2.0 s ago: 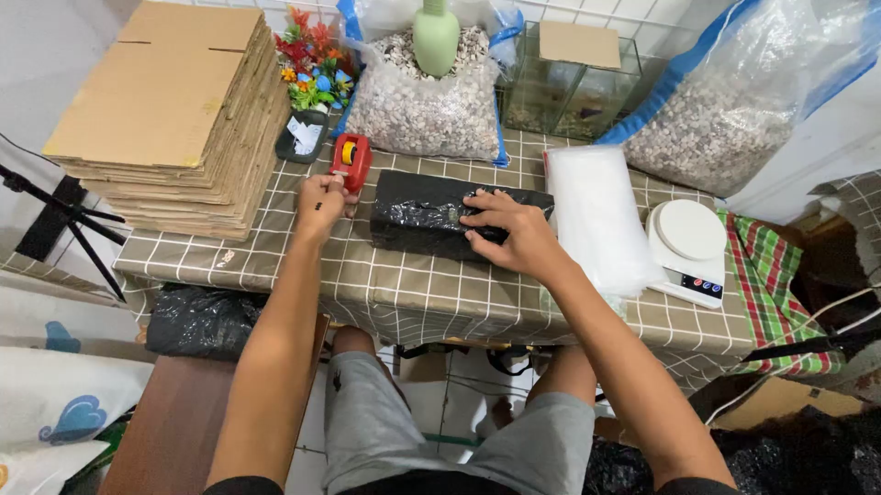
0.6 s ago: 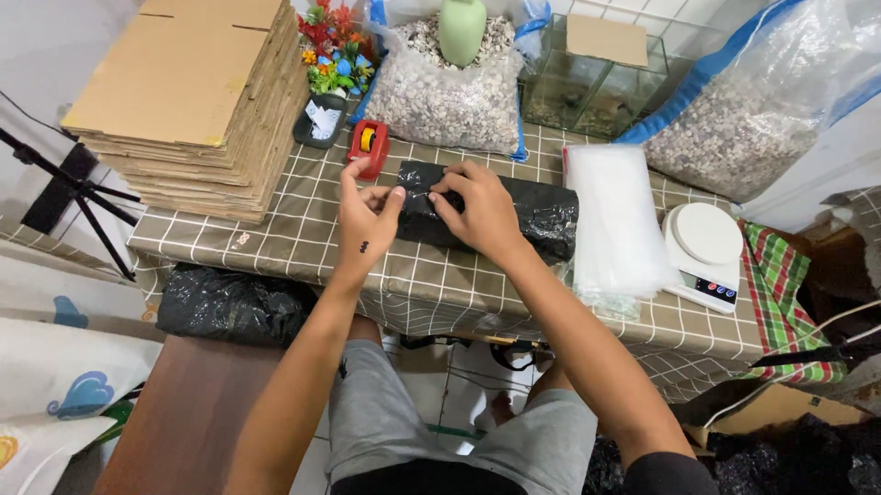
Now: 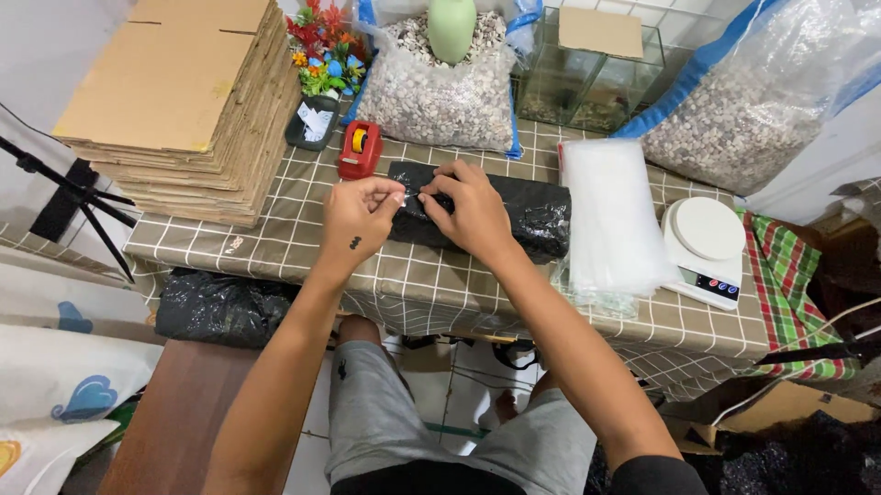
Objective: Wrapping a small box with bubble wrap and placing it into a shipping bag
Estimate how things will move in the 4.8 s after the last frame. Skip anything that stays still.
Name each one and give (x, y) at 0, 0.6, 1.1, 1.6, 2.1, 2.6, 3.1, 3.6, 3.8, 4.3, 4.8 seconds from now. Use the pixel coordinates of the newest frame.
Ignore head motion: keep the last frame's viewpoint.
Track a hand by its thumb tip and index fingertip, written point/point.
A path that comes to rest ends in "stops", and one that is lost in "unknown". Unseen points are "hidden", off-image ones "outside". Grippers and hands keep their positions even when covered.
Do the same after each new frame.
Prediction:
box wrapped in black bubble wrap: (478, 210) (478, 210) (478, 210) (478, 210) (478, 210) (476, 212) (504, 205) (498, 225) (502, 212) (460, 220) (476, 221)
left hand: (401, 196)/(405, 188) (403, 193)/(406, 189) (407, 196)/(381, 158) (414, 188)/(393, 151) (364, 156)/(347, 133) (344, 217)/(331, 188) (408, 251)/(398, 215) (519, 331)/(424, 246) (503, 291)/(422, 223) (416, 250)/(409, 178) (396, 205)/(359, 170)
right hand: (427, 196)/(428, 196) (427, 199)/(432, 198) (428, 202)/(434, 200) (430, 196)/(434, 199) (427, 194)/(429, 192) (462, 256)/(464, 159) (477, 193)/(535, 149) (486, 189)/(543, 173) (496, 179)/(546, 176) (507, 193)/(515, 181) (434, 206)/(431, 160)

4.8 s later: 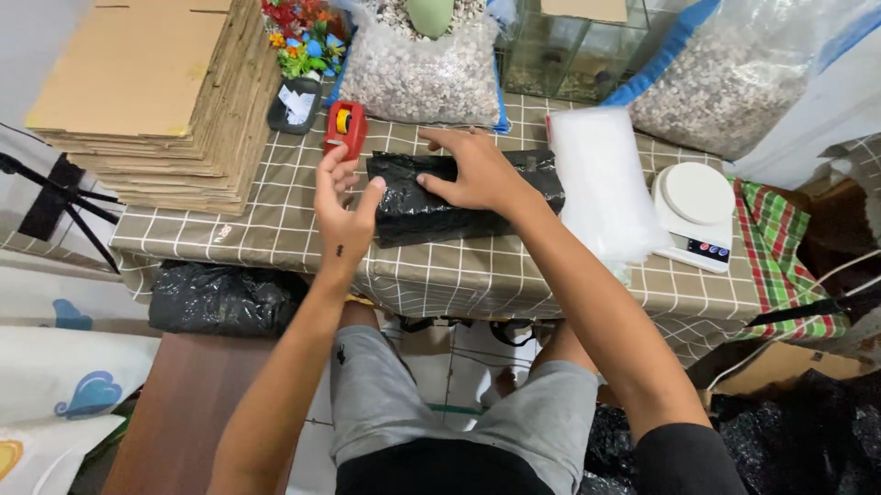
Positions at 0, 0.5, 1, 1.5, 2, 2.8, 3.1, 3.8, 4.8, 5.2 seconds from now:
left hand: (383, 182)/(344, 147) (412, 190)/(397, 161) (422, 191)/(378, 130) (401, 187)/(400, 159) (384, 172)/(385, 184) (402, 186)/(412, 160) (394, 191)/(400, 159) (321, 155)/(322, 121) (337, 135)/(334, 137) (335, 139)/(334, 143)
right hand: (422, 180)/(416, 134) (418, 162)/(409, 153) (416, 168)/(410, 162) (415, 182)/(413, 168) (413, 186)/(405, 161) (414, 187)/(411, 175) stops

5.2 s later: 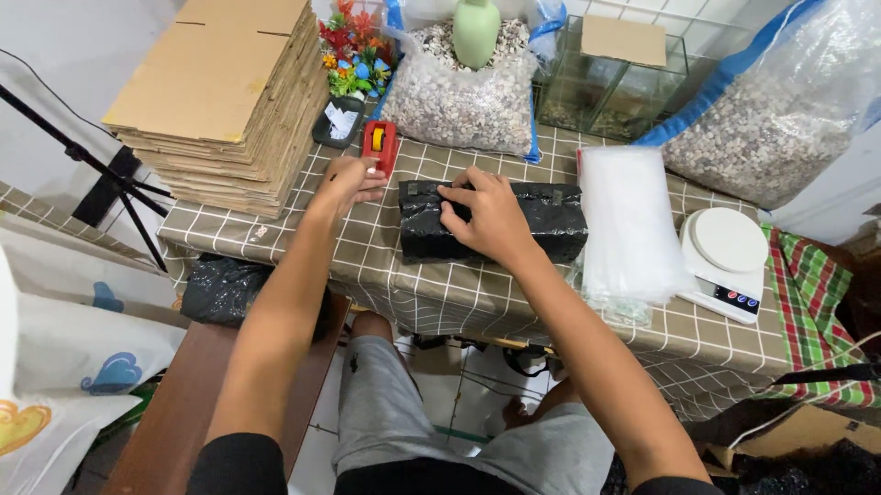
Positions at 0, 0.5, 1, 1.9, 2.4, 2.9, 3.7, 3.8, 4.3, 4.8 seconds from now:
left hand: (373, 159)/(371, 161) (371, 174)/(371, 174) (424, 178)/(428, 174) (417, 195)/(413, 178) (412, 173)/(400, 157) (418, 188)/(392, 170) (677, 341)/(674, 303) (730, 385)/(735, 347) outside/(859, 482) (661, 291)/(676, 289)
right hand: (446, 208)/(439, 194) (444, 209)/(438, 197) (444, 208)/(439, 198) (445, 208)/(438, 200) (442, 211)/(437, 202) (441, 212)/(435, 204) (700, 349)/(697, 334) (751, 393)/(746, 376) outside/(873, 487) (844, 439)/(831, 422)

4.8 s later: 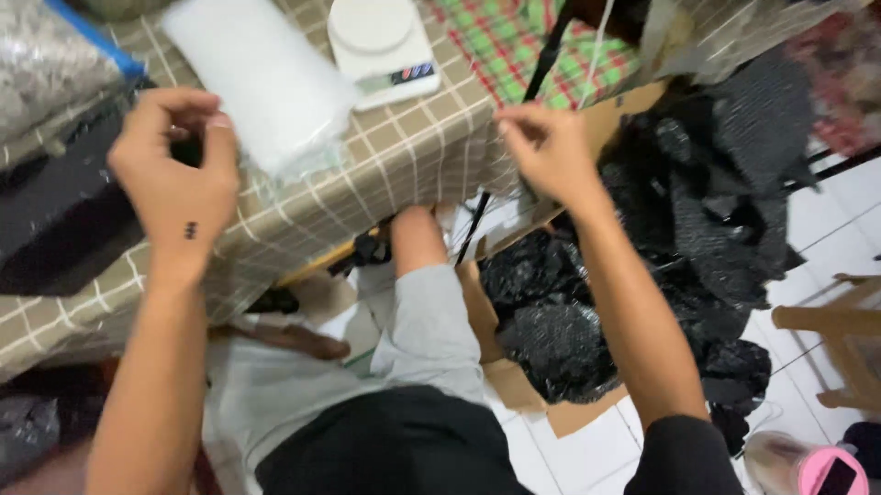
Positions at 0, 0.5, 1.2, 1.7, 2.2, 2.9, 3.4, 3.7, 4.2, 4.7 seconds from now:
small piece of black bubble wrap: hidden hidden hidden (461, 312) (459, 278) (431, 255) (189, 270) (213, 260) (192, 259) (47, 347)
left hand: (210, 120)/(214, 107) (362, 154)/(369, 144) (289, 205)/(294, 186) (295, 235)/(304, 226) (484, 219)/(489, 216) (409, 238)/(410, 221) (166, 265)/(127, 230) (142, 275)/(147, 273) (72, 297)/(90, 280) outside
right hand: (503, 123)/(492, 117) (441, 128)/(429, 124) (339, 190)/(371, 206) (481, 352)/(478, 345) (474, 293)/(475, 271) (476, 264)/(464, 258) (292, 226)/(262, 195) (265, 222)/(266, 222) (258, 208)/(261, 213) (121, 256)/outside

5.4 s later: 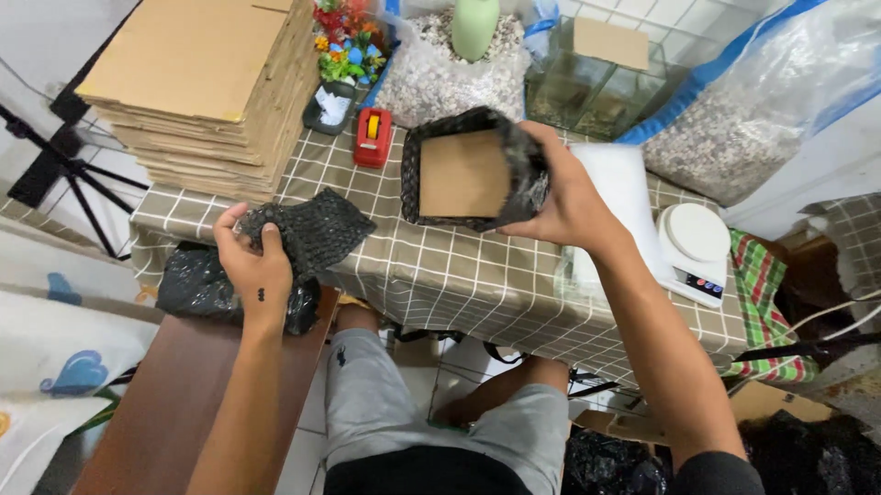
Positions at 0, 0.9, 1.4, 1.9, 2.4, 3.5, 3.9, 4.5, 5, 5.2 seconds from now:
box wrapped in black bubble wrap: (471, 172) (500, 186) (518, 189) (510, 197) (528, 200) (504, 198) stops
small piece of black bubble wrap: (310, 234) (345, 232) (400, 142) (532, 106) (600, 102) (521, 142) (520, 154) (524, 152) (525, 150) (524, 145)
left hand: (262, 229)/(243, 209) (329, 213)/(305, 185) (397, 106)/(373, 45) (563, 42)/(553, 21) (572, 67)/(546, 21) (489, 152)/(476, 109) (501, 171)/(509, 142) (521, 166)/(508, 142) (514, 184)/(537, 146) (517, 187)/(539, 155)
right hand: (494, 233)/(511, 125) (502, 225)/(541, 150) (572, 158)/(558, 161) (504, 205)/(515, 189) (606, 120)/(644, 113) (552, 154)/(550, 123) (547, 160)/(531, 129) (547, 148)/(538, 139) (575, 128)/(560, 129) (566, 127)/(558, 127)

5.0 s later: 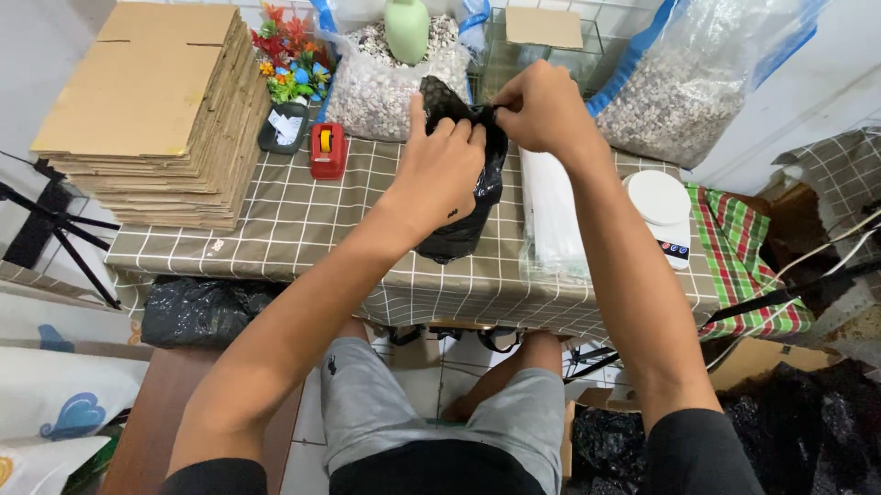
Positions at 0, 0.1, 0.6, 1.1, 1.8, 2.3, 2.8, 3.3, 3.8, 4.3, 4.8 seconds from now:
left hand: (458, 175)/(474, 134) (463, 177)/(479, 144) (490, 161)/(479, 141) (493, 159)/(478, 142) (494, 159)/(473, 144) (501, 157)/(476, 142) (507, 155)/(472, 149) (503, 157)/(470, 158) (501, 145)/(478, 145) (435, 134)/(439, 142) (448, 146)/(442, 138)
right hand: (507, 112)/(495, 115) (498, 113)/(493, 114) (499, 111)/(509, 126) (493, 110)/(496, 124) (476, 105)/(461, 97) (473, 98)/(470, 105) (473, 100)/(470, 109) (470, 108)/(468, 114) (462, 86)/(454, 94) (475, 169)/(474, 152) (472, 178)/(486, 132)

